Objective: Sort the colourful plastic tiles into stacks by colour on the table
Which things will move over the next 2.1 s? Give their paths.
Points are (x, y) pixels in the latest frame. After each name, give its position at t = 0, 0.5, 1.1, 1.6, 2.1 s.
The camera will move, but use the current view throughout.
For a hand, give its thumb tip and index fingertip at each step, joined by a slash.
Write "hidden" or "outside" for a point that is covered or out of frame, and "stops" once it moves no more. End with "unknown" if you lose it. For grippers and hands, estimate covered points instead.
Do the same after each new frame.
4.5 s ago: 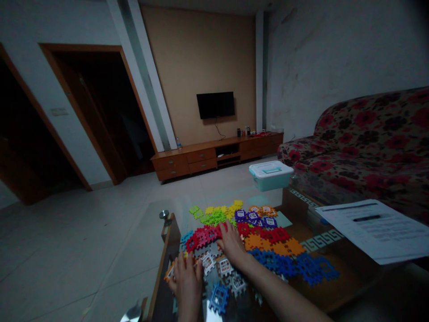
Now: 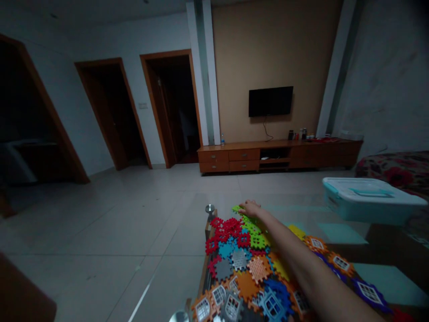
pile of colourful plastic tiles: (251, 268) (252, 281) (261, 285) (258, 272) (256, 274)
right hand: (238, 212)/(240, 209) (242, 247)/(244, 244) (311, 277)/(296, 257) (350, 262)/(337, 252) (304, 261)/(302, 260)

